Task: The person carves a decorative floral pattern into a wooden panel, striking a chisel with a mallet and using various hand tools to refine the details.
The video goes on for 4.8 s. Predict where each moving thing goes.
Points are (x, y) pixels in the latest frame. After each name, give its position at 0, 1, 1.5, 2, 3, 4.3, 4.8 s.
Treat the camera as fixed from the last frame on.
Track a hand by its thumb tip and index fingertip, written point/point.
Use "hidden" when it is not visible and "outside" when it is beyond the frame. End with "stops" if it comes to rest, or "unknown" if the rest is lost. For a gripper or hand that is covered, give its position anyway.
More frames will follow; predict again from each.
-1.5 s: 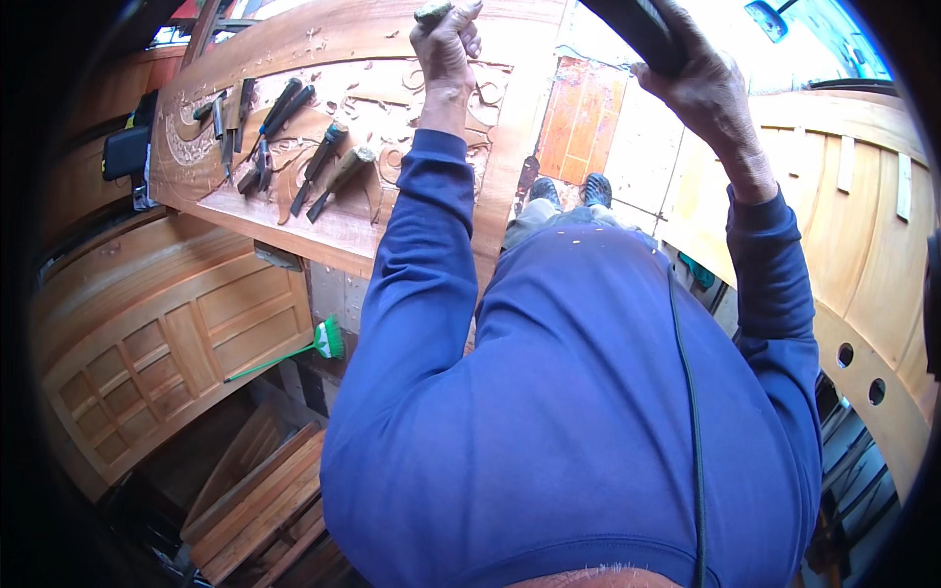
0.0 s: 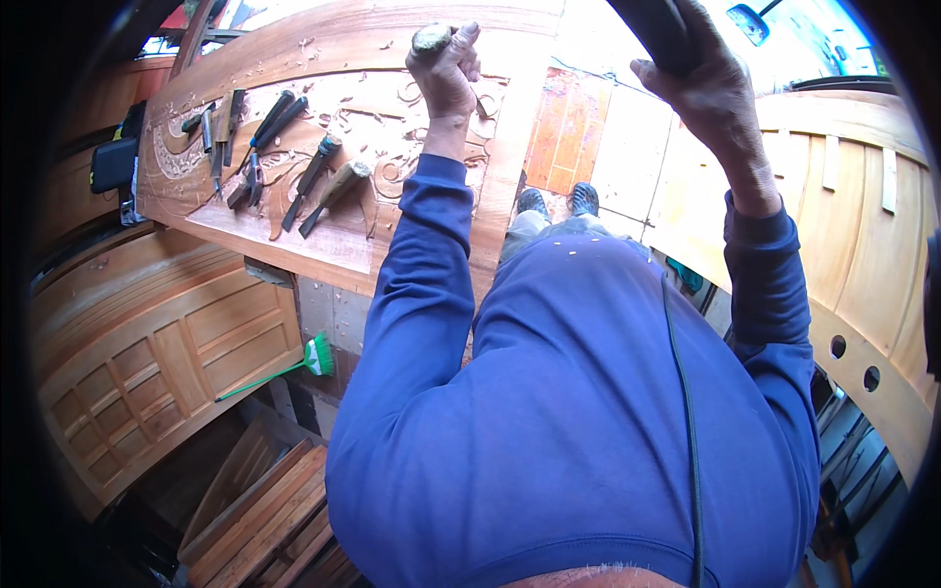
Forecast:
wooden-handled carving chisel: (438, 49) (435, 61) (433, 58) (455, 57) (426, 61) (431, 63) (416, 69)
dark wooden block mallet: (647, 22) (578, 32) outside (483, 26) outside (635, 24) (658, 5)
left hand: (475, 27)/(467, 41) (461, 32)/(454, 48) (465, 28)/(460, 48) (491, 46)/(488, 59) (459, 32)/(448, 60) (464, 37)/(458, 63) (432, 37)/(435, 62)
right hand: (644, 64)/outside (629, 108)/(618, 27) (667, 43)/outside (580, 48)/outside (654, 46)/outside (636, 92)/(650, 12) (643, 76)/(667, 1)

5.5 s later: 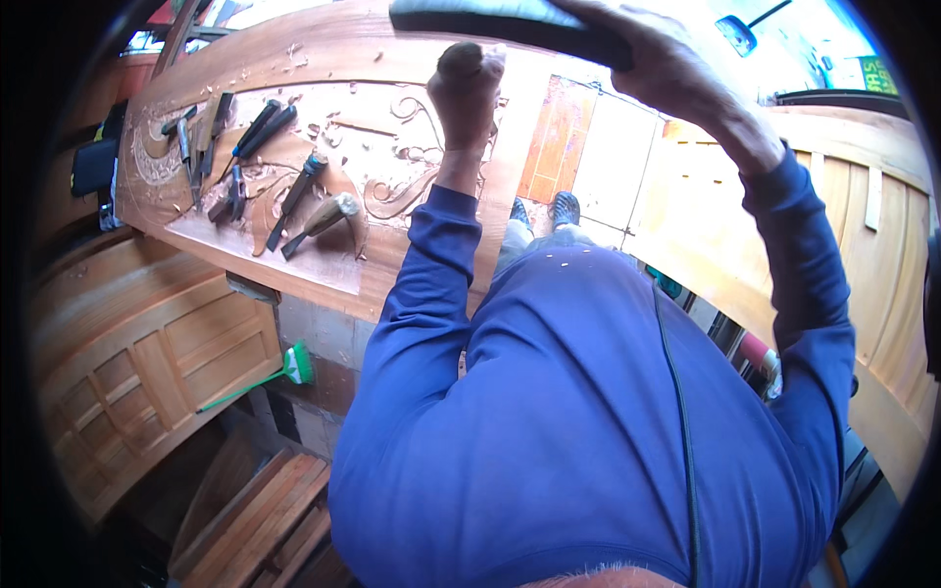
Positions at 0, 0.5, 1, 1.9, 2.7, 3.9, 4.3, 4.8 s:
wooden-handled carving chisel: (463, 62) (350, 215) (481, 222) (467, 236) (476, 220) (439, 185) (347, 121) (378, 112)
dark wooden block mallet: (507, 22) (637, 109) (644, 77) outside outside outside (559, 5) (658, 88)
left hand: (492, 52)/(492, 72) (341, 191)/(349, 202) (494, 232)/(445, 176) (487, 243)/(433, 186) (500, 231)/(458, 174) (483, 179)/(441, 145) (334, 125)/(338, 99) (317, 106)/(369, 71)
right hand: (608, 59)/outside (634, 179)/(650, 150) (612, 139)/(617, 132) (505, 39)/(517, 13) (519, 35)/(524, 23) (524, 26)/(525, 29) (539, 41)/(544, 35) (633, 151)/(644, 128)

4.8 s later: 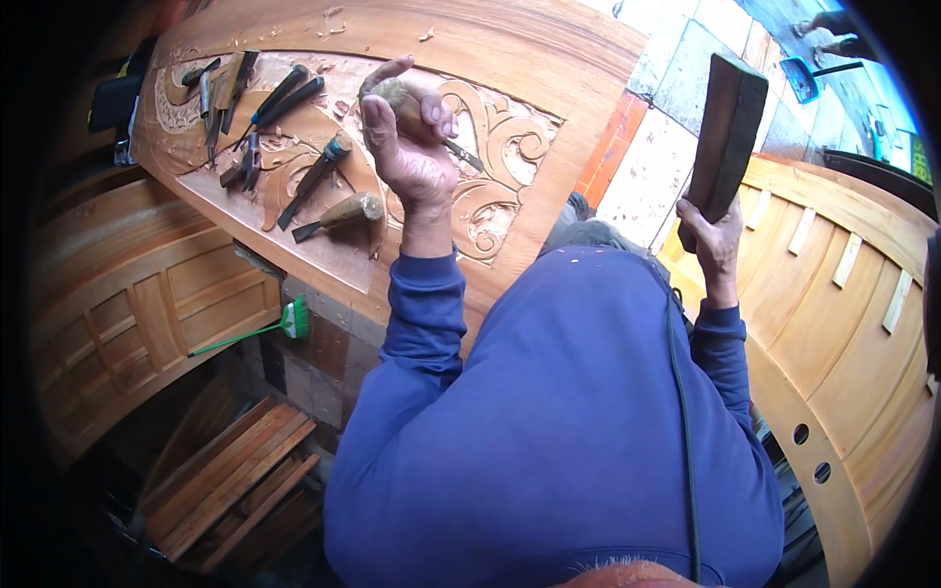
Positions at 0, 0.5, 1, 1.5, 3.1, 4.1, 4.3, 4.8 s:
wooden-handled carving chisel: (415, 121) (422, 121) (422, 123) (451, 86) (416, 113) (420, 49) stops
dark wooden block mallet: (723, 144) (720, 161) (720, 159) (731, 159) (703, 152) (714, 148) (714, 148) (723, 140)
left hand: (342, 106)/(411, 66) (372, 116)/(419, 87) (421, 102)/(408, 81) (466, 68)/(481, 64) (362, 92)/(417, 91) (440, 8)/(430, 47) (444, 10)/(434, 47) (452, 14)/(442, 36)
right hand: (681, 204)/(697, 182) (680, 218)/(696, 199) (677, 216)/(693, 199) (683, 220)/(699, 205) (664, 222)/(683, 190) (669, 222)/(692, 194) (669, 222)/(691, 195) (673, 214)/(697, 185)

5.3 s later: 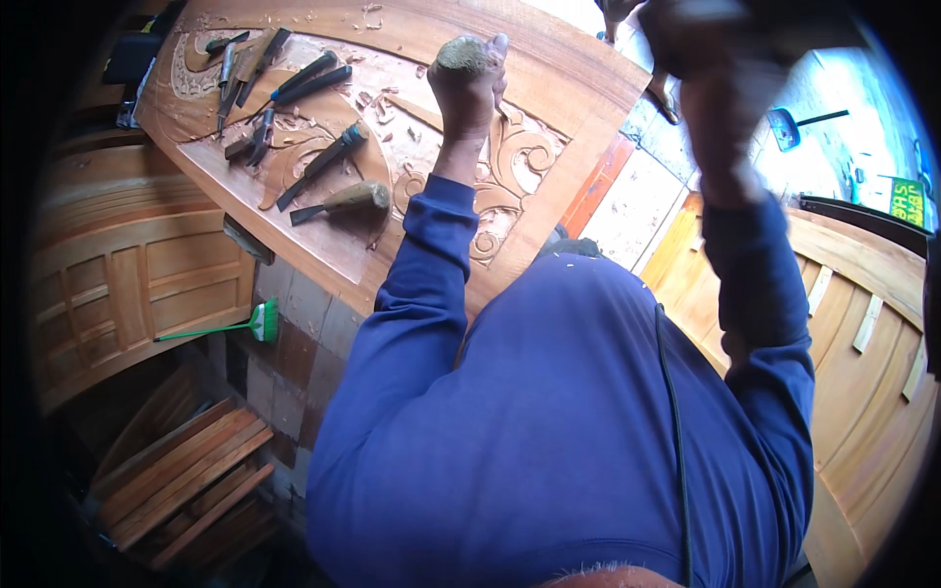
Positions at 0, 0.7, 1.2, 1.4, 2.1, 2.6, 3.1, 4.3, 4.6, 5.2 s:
wooden-handled carving chisel: (468, 63) (452, 42) (489, 47) (502, 69) (494, 59) (489, 58) (503, 32) (474, 173) (456, 102) (457, 83)
dark wooden block mallet: (757, 26) (678, 51) (778, 24) (524, 40) (710, 50) (809, 52) (639, 54) (616, 96) (665, 142) (671, 135)
left hand: (510, 44)/(494, 65) (465, 18)/(455, 41) (520, 30)/(514, 53) (522, 53)/(520, 67) (540, 58)/(526, 83) (531, 54)/(517, 69) (540, 35)/(528, 52) (530, 137)/(504, 132) (477, 85)/(470, 80) (480, 58)/(468, 74)
right hand: (706, 26)/outside (657, 128)/(689, 58) (685, 34)/outside (612, 78)/(574, 20) (668, 111)/(711, 43) unknown

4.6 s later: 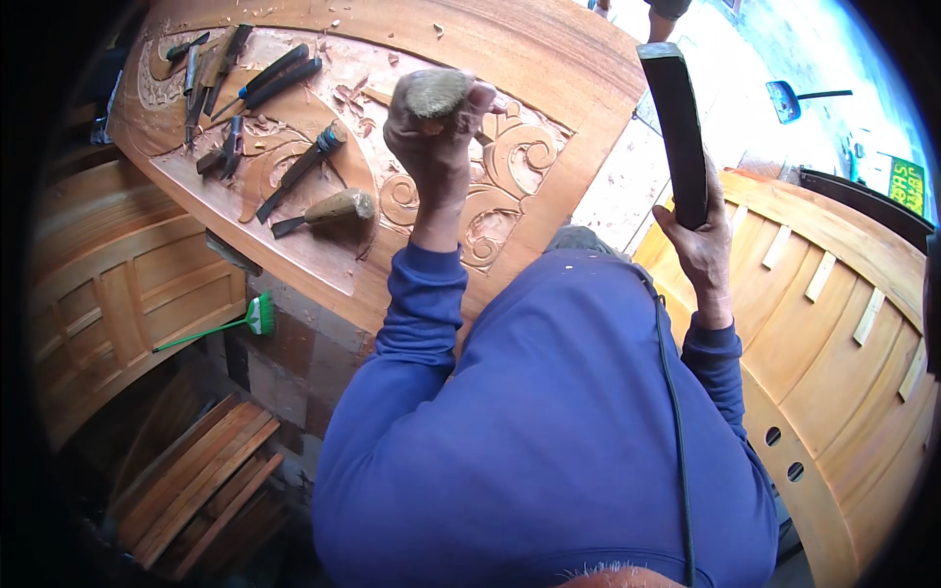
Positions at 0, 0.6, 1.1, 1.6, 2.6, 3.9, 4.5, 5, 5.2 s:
wooden-handled carving chisel: (444, 101) (443, 76) (452, 85) (509, 102) (486, 69) (507, 48) (507, 44) (537, 95) (538, 85)
dark wooden block mallet: (676, 132) (684, 127) (752, 108) (544, 55) (868, 144) (830, 116) (749, 92) (591, 69) (588, 68)
left hand: (469, 81)/(459, 72) (470, 46)/(456, 63) (496, 58)/(477, 81) (542, 77)/(525, 81) (536, 51)/(507, 76) (557, 51)/(530, 68) (554, 47)/(524, 68) (580, 91)/(565, 101) (576, 96)/(556, 100)
right hand: (660, 212)/(696, 152) (662, 213)/(700, 150) (690, 190)/(734, 142) (663, 98)/(611, 45) (777, 127)/(812, 106) (727, 111)/(752, 67) (695, 147)/(752, 94) (681, 131)/(672, 71) (665, 146)/(662, 87)

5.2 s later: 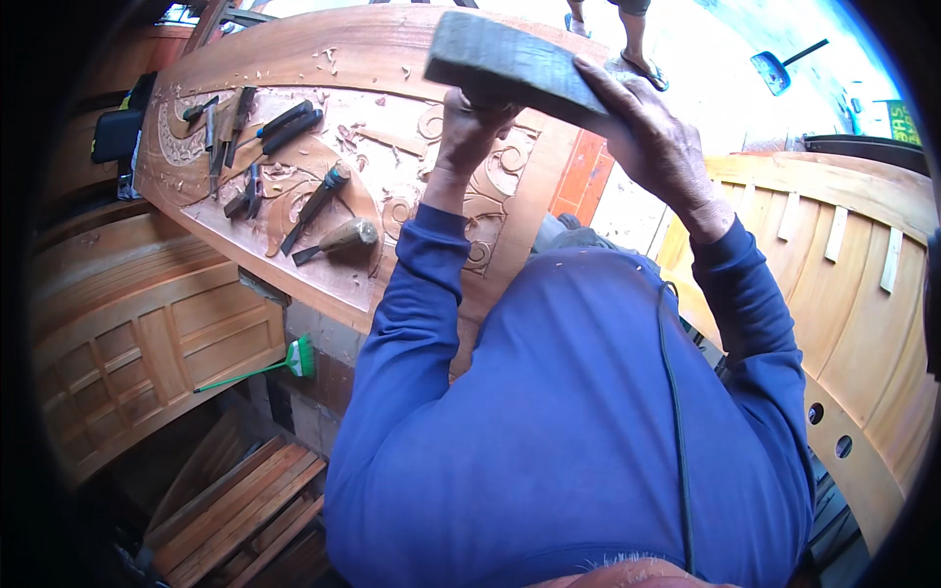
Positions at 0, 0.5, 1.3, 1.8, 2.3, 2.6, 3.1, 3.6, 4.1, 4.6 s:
wooden-handled carving chisel: (488, 100) (349, 149) (446, 224) (420, 124) (434, 108) (430, 108) (428, 102) (437, 104) (445, 112) (457, 131)
dark wooden block mallet: (522, 73) (735, 225) (662, 275) (667, 248) (660, 204) (668, 190) (781, 74) (473, 53) (638, 69) (470, 98)
left hand: (523, 101)/(507, 109) (365, 113)/(383, 144) (468, 237)/(429, 199) (444, 117)/(422, 107) (468, 78)/(450, 100) (464, 75)/(446, 102) (459, 74)/(448, 102) (479, 86)/(468, 104) (480, 90)/(460, 117) (486, 94)/(479, 111)
right hand: (617, 125)/(585, 68) (695, 248)/(726, 231) (669, 306)/(679, 291) (673, 293)/(685, 265) (660, 261)/(677, 224) (666, 250)/(686, 210) (695, 134)/(728, 74) (584, 80)/(521, 25) (643, 140)/(663, 51) (594, 89)/(549, 60)

